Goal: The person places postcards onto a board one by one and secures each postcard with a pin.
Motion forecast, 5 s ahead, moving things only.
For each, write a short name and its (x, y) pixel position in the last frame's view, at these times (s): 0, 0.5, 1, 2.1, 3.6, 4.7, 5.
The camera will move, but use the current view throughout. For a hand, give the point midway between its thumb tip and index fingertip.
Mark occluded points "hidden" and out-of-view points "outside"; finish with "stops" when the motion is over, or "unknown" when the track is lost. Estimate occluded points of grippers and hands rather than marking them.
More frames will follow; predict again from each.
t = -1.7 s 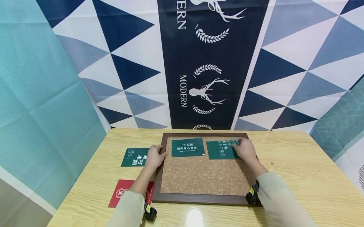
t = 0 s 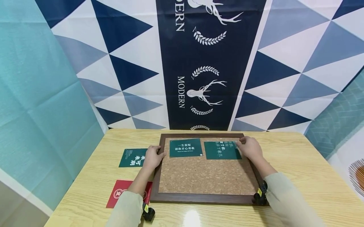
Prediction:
right hand: (246, 141) (253, 144) (261, 148) (273, 159) (276, 165) (276, 161) (276, 160)

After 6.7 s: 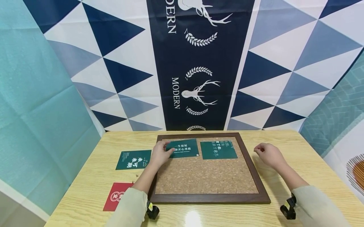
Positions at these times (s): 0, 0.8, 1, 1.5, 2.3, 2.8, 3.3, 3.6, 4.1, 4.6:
small metal push pin: (254, 151) (248, 150) (247, 150) (245, 149) (242, 150) (241, 150) (239, 150) (238, 151) (236, 152) (237, 155)
left hand: (178, 145) (190, 145) (193, 145) (198, 147) (204, 148) (208, 149) (214, 152) (215, 153) (217, 154) unknown
right hand: (261, 150) (255, 149) (254, 149) (251, 150) (249, 150) (247, 150) (245, 151) stops

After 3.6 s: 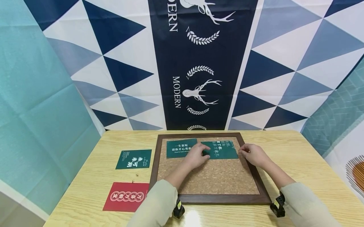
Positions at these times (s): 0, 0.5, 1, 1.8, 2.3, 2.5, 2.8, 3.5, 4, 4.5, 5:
small metal push pin: (239, 151) (237, 153) (238, 155) (236, 158) stops

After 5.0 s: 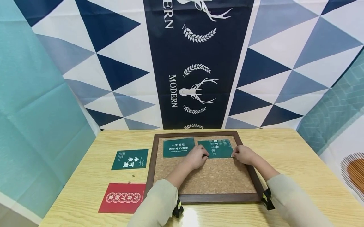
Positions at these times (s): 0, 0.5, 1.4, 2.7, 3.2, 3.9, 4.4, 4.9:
left hand: (214, 157) (214, 157) (214, 157) (214, 156) (215, 156) (207, 151) (193, 144) (180, 143)
right hand: (240, 156) (239, 156) (240, 155) (240, 155) (240, 152) (248, 146) stops

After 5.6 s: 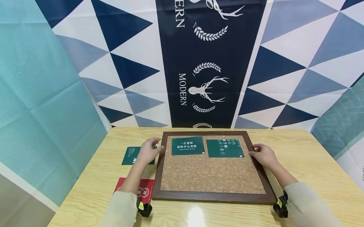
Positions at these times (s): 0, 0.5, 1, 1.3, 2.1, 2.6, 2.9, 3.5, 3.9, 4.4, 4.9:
left hand: (167, 142) (155, 145) (143, 148) (139, 151) (137, 157) (135, 156) (133, 157) (129, 156) (127, 152) (127, 149) (131, 150)

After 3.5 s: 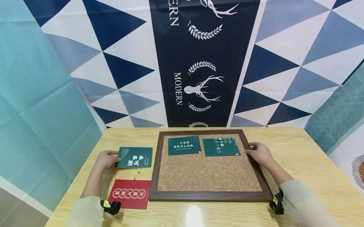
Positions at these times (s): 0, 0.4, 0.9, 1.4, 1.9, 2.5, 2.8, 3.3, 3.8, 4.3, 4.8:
green postcard with four large white characters (未来可期): (134, 157) (133, 156) (133, 151) (138, 152) (143, 152) (148, 154) (152, 155) (155, 156) (159, 158) (163, 159) (166, 161)
left hand: (125, 157) (123, 153) (122, 150) (127, 151) (132, 150) (137, 151) (140, 152) (144, 152) (148, 153) (152, 155) (155, 157)

